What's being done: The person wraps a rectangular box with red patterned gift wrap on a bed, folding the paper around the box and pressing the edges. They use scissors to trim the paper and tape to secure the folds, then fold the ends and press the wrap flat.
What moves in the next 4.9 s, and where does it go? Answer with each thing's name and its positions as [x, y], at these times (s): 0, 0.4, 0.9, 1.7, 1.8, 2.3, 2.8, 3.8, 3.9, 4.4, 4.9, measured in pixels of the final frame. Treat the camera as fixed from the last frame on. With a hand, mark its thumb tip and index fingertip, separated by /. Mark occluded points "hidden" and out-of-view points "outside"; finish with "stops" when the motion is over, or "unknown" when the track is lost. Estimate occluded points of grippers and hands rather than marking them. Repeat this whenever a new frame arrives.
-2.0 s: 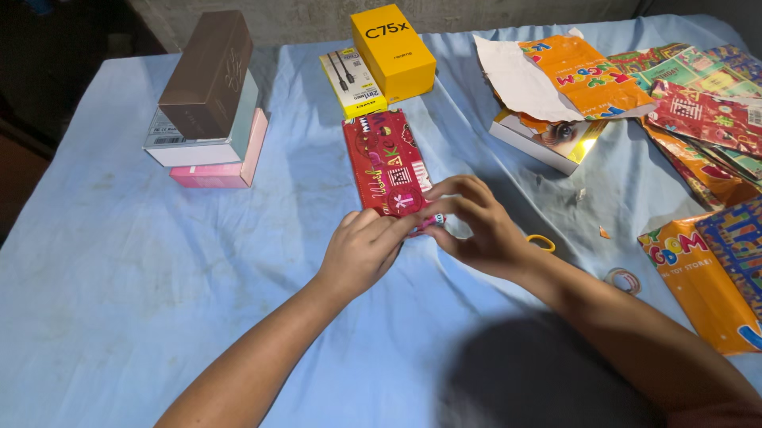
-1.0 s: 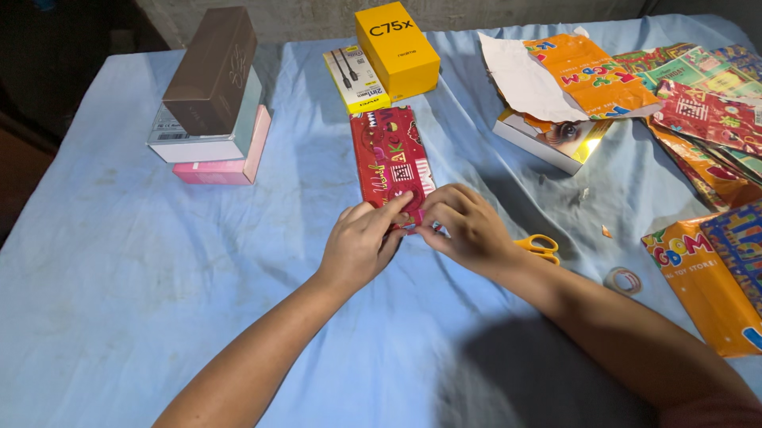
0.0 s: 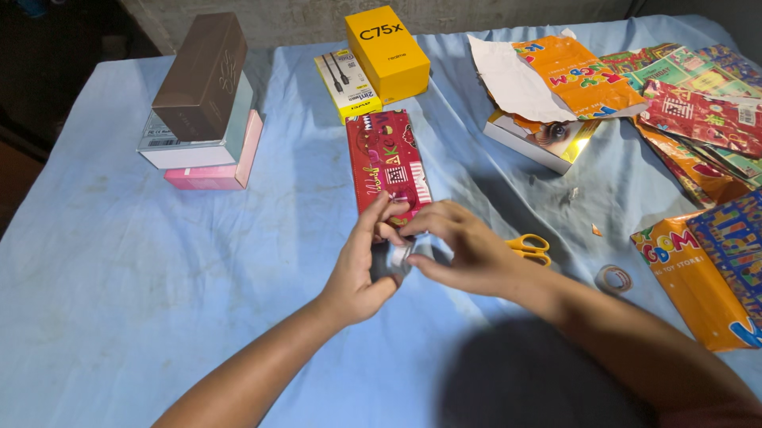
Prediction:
yellow-handled scissors: [512, 247] [512, 247] [512, 247] [512, 247] [512, 247] [507, 250] [503, 247] [491, 245] [503, 240] [527, 231] [527, 231]
small clear tape roll with white core: [400, 256] [403, 255] [413, 254] [377, 254] [376, 254] [391, 257] [411, 276] [409, 277] [411, 277] [423, 301] hidden
left hand: [395, 273]/[383, 192] [411, 260]/[401, 209] [407, 243]/[401, 241] [394, 243]/[387, 218] [393, 240]/[388, 215] [390, 239]/[387, 207] [415, 265]/[412, 224] [413, 264]/[412, 210] [415, 266]/[413, 210] [430, 290]/[434, 229] [398, 242]/[400, 200]
right hand: [416, 261]/[410, 235] [412, 255]/[416, 247] [445, 222]/[449, 185] [464, 259]/[462, 253] [493, 259]/[488, 246] [528, 245]/[522, 234] [523, 245]/[515, 232] [519, 256]/[499, 240] [523, 242]/[511, 233] [433, 239]/[433, 232] [436, 241]/[441, 221]

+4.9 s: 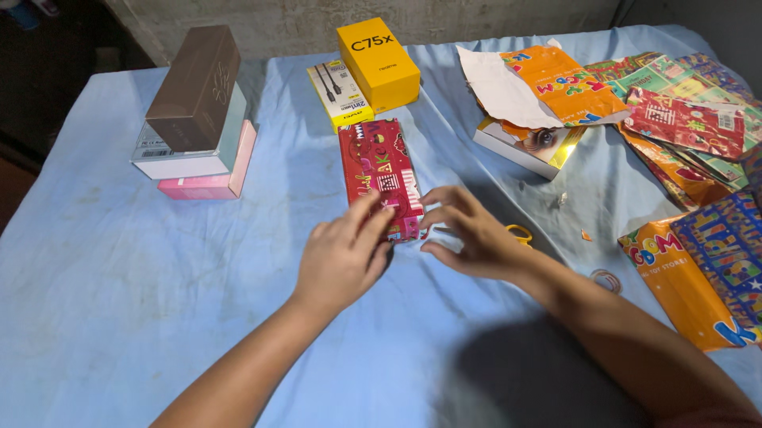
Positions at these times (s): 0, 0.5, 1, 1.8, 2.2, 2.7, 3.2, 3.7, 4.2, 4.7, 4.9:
box wrapped in red patterned paper: [381, 180] [378, 178] [374, 178] [366, 178] [378, 192] [393, 188] stops
small clear tape roll with white core: hidden hidden hidden hidden hidden [366, 275] [405, 275] [404, 273] [398, 265] [404, 272] [407, 275]
left hand: [388, 247]/[389, 205] [392, 251]/[389, 223] [388, 242]/[389, 222] [391, 244]/[389, 225] [369, 248]/[349, 194] [361, 262]/[364, 218] [388, 308]/[390, 268] [390, 297]/[394, 261] [401, 270]/[405, 240] [403, 263]/[402, 261] [396, 253]/[397, 251]
right hand: [425, 245]/[429, 225] [424, 236]/[424, 217] [422, 247]/[420, 241] [419, 225]/[428, 204] [443, 216]/[441, 203] [420, 253]/[405, 221] [415, 263]/[414, 266] [417, 265]/[418, 259] [428, 262]/[432, 253] [442, 248]/[435, 229] [514, 242]/[520, 221]

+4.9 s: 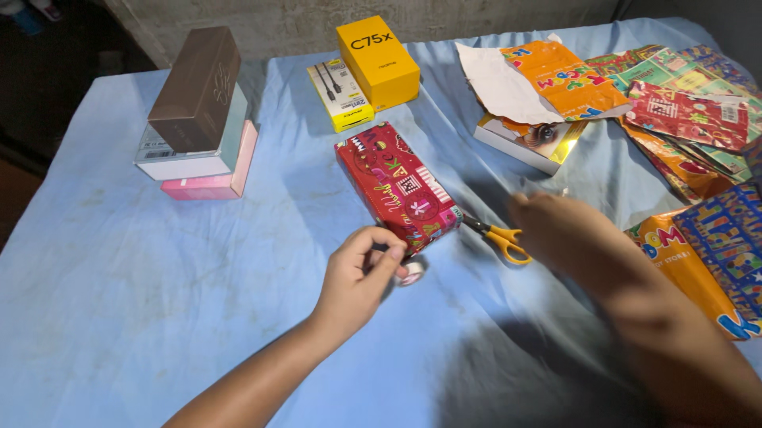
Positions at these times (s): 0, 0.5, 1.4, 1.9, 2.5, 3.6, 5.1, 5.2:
yellow-handled scissors: [494, 235] [495, 227] [471, 263] [522, 242] stops
small clear tape roll with white core: [410, 273] [402, 265] [409, 277] [414, 298] [403, 274] hidden [411, 273] [410, 276]
left hand: [398, 252]/[399, 249] [386, 255]/[396, 231] [403, 275]/[419, 244] [400, 286]/[420, 245] [400, 274]/[418, 236] [404, 271]/[407, 240] [410, 265]/[409, 262] [411, 263]/[410, 253]
right hand: [517, 239]/[523, 218] [516, 241]/[514, 229] [495, 286]/[476, 257] [540, 234]/[526, 213] [441, 240]/[446, 233] [427, 243]/[434, 229] [425, 254]/[417, 244] [430, 258]/[417, 233]

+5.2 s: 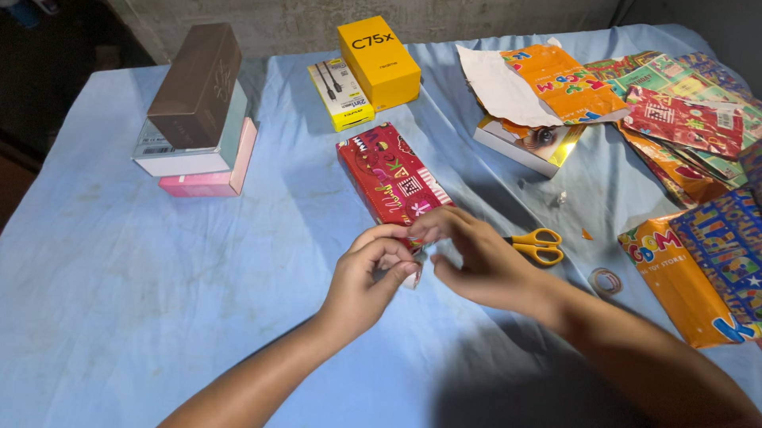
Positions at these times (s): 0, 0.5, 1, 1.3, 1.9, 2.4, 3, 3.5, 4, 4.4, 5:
yellow-handled scissors: [523, 245] [523, 245] [523, 245] [516, 245] [545, 241] [476, 270] [517, 254] stops
small clear tape roll with white core: [411, 277] [415, 281] [407, 263] [407, 267] [409, 273] [411, 279] [417, 290] [421, 297] hidden hidden hidden
left hand: [412, 265]/[411, 254] [401, 256]/[399, 256] [388, 244]/[386, 234] [394, 257]/[388, 235] [402, 265]/[396, 243] [407, 276]/[405, 250] [409, 284]/[413, 247] [418, 294]/[423, 256] [384, 263]/[391, 219] [402, 269]/[407, 252] [402, 267]/[405, 231]
right hand: [432, 260]/[419, 234] [421, 274]/[423, 243] [446, 267]/[442, 248] [550, 251]/[538, 230] [568, 253]/[531, 238] [501, 285]/[482, 268] [471, 240]/[470, 232] [432, 255]/[435, 246] [430, 266]/[431, 258] [426, 257]/[428, 252] [436, 225]/[451, 197]

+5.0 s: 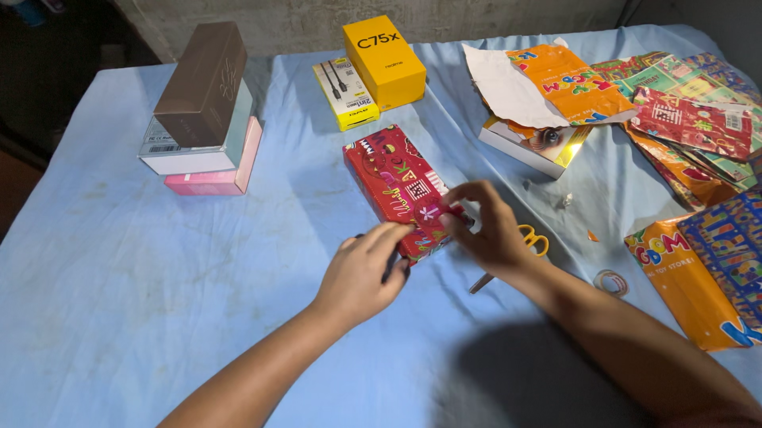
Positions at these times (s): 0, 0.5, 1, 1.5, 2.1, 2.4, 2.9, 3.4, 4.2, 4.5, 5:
box wrapped in red patterned paper: [405, 190] [414, 189] outside outside outside outside outside outside hidden hidden hidden
red wrapping sheet with white back: [692, 122] [692, 122] [692, 122] [692, 122] [692, 122] [692, 122] [692, 122] [692, 122] [747, 144] [709, 131] [666, 21]
green patterned wrapping sheet: [681, 80] [681, 80] [681, 80] [681, 80] [681, 80] [681, 80] [681, 80] [681, 80] [681, 80] [681, 80] [720, 80]
left hand: [404, 264]/[406, 229] [370, 226]/[362, 208] [369, 229]/[362, 212] [366, 229]/[360, 211] [371, 231]/[365, 214] [371, 230]/[365, 214] [361, 224]/[355, 212] [360, 231]/[353, 215] [413, 230]/[410, 214] [394, 232]/[389, 216] [382, 234]/[378, 221]
right hand: [438, 223]/[453, 196] [425, 262]/[445, 188] outside outside outside outside outside outside [644, 152]/[696, 138] [631, 148]/[658, 137] [640, 85]/[650, 70]

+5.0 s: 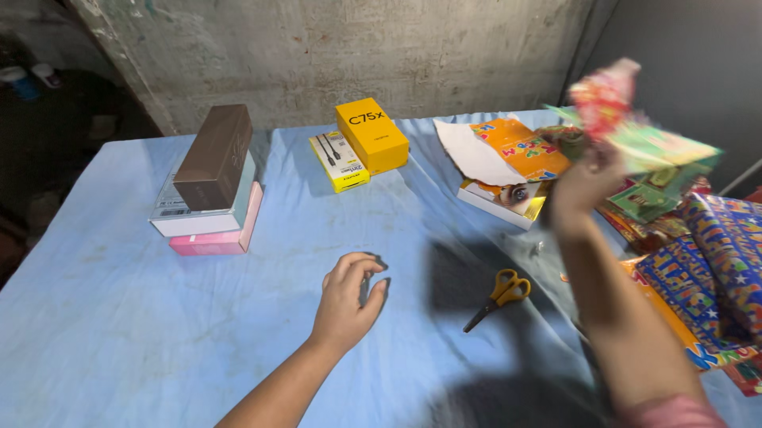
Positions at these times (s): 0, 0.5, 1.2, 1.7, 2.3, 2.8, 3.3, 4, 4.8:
red wrapping sheet with white back: [602, 101] [372, 253] [399, 262] [402, 261] [393, 295] [404, 292] [410, 302] [399, 304] [399, 304]
green patterned wrapping sheet: [652, 145] [614, 165] stops
left hand: [382, 284]/[378, 271] [358, 273]/[358, 260] [352, 266]/[352, 262] [313, 281]/[321, 269] [338, 318]/[330, 272] [384, 315]/[358, 296] [344, 287]/[327, 273] [342, 336]/[321, 294] [345, 331]/[319, 292]
right hand: [592, 149]/[597, 138] [414, 286]/[415, 286] [435, 250]/[431, 235] [491, 207]/[482, 207] [510, 326]/[493, 286] [474, 265]/[484, 238] [463, 326]/[415, 294] [339, 201]/[353, 171] [204, 201]/[181, 148]

